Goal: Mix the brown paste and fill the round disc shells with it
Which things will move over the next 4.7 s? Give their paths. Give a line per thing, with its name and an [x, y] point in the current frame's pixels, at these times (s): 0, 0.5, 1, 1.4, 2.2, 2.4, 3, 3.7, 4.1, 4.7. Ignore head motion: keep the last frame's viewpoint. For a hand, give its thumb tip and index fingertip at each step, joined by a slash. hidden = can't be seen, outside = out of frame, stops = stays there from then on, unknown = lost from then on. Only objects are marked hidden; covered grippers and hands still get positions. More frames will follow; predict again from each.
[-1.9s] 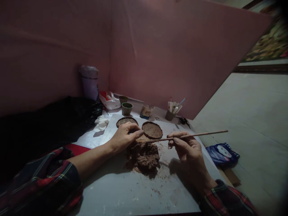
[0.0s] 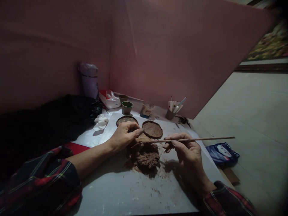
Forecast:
long wooden stick: [188, 140] [187, 139] [184, 139] [187, 139] [184, 137] [185, 137] [182, 139] [186, 146] [193, 169] [189, 161]
left hand: [144, 129]/[140, 135] [144, 129]/[140, 135] [144, 130]/[141, 135] [143, 129]/[139, 135] [141, 125]/[137, 132] [140, 126]/[138, 132] [139, 129]/[140, 131] [137, 128]/[140, 128] [132, 115]/[133, 118] [128, 112]/[130, 116]
right hand: [173, 140]/[171, 139] [172, 140]/[170, 140] [174, 139]/[172, 139] [176, 139]/[174, 138] [177, 135]/[176, 136] [177, 135]/[175, 137] [172, 139]/[171, 143] [171, 147]/[171, 149] [166, 169]/[165, 168] [171, 156]/[171, 155]

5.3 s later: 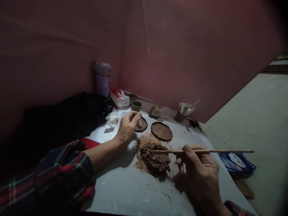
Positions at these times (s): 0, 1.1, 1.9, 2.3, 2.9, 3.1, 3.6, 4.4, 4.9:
long wooden stick: [200, 151] [201, 153] [201, 150] [204, 153] [206, 152] [205, 152] [212, 156] [221, 167] [224, 166]
left hand: [141, 113]/[141, 117] [143, 115]/[142, 118] [144, 115]/[143, 119] [144, 115]/[143, 119] [144, 116]/[143, 119] stops
right hand: [185, 148]/[184, 152] [185, 150]/[183, 153] [185, 146]/[186, 155] [186, 146]/[187, 155] [187, 147]/[190, 158] [191, 146]/[193, 156] [186, 149]/[185, 157] [185, 155]/[182, 163] [196, 153]/[195, 164]

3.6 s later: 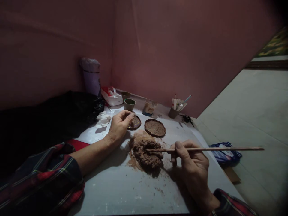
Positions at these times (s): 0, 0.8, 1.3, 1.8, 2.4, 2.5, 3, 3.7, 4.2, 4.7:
long wooden stick: [202, 149] [209, 159] [212, 157] [211, 152] [201, 150] [202, 149] [182, 140] [187, 141] [190, 141] [205, 141]
left hand: [136, 113]/[135, 117] [136, 114]/[135, 117] [137, 115]/[135, 117] [138, 116]/[136, 117] [137, 117]/[136, 118] [137, 117]/[136, 118] [138, 118]/[136, 118] [139, 119]/[138, 119] stops
right hand: [177, 144]/[177, 152] [176, 150]/[174, 158] [187, 148]/[185, 158] [180, 146]/[180, 158] [183, 142]/[185, 153] [185, 141]/[186, 151] [176, 136]/[179, 141] [181, 137]/[183, 138] [186, 134]/[183, 133] [190, 135]/[188, 133]

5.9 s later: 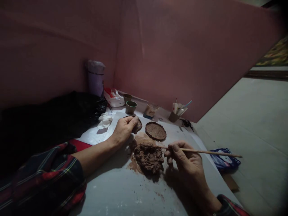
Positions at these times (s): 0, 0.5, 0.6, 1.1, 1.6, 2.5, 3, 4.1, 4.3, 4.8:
long wooden stick: [194, 151] [198, 151] [198, 152] [208, 156] [211, 158] [201, 150] [201, 149] [200, 147] [199, 147] [203, 150]
right hand: [173, 145]/[172, 149] [178, 144]/[177, 149] [178, 144]/[176, 148] [186, 145]/[180, 148] [186, 147]/[181, 151] [180, 141]/[176, 146] [186, 142]/[181, 146] [186, 140]/[181, 144] [185, 142]/[180, 147] [183, 145]/[179, 150]

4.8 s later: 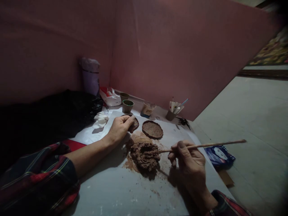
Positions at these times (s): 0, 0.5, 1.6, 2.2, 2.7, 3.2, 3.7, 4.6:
long wooden stick: [198, 146] [202, 147] [205, 148] [204, 145] [206, 147] [192, 143] [191, 145] [191, 145]
right hand: [179, 143]/[174, 148] [191, 141]/[185, 145] [190, 140]/[184, 143] [202, 137]/[191, 146] [201, 140]/[192, 149] [184, 139]/[179, 147] [187, 138]/[181, 146] [184, 139]/[179, 148]

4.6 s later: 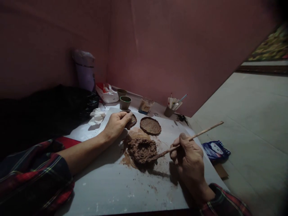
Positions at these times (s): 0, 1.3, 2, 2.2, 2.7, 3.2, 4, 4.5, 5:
long wooden stick: [188, 140] [186, 142] [191, 139] [192, 138] [196, 140] [193, 135] [203, 142] [210, 147] [211, 146]
left hand: [134, 114]/[131, 125] [134, 114]/[130, 125] [133, 116]/[129, 119] [132, 114]/[129, 120] [136, 117]/[131, 119] [136, 112]/[137, 112] [148, 97]/[147, 95] [148, 97]/[147, 94] [143, 89]/[145, 92]
right hand: [182, 134]/[177, 143] [183, 135]/[176, 144] [186, 132]/[178, 139] [186, 133]/[177, 140] [196, 134]/[180, 141] [193, 131]/[176, 139] unknown

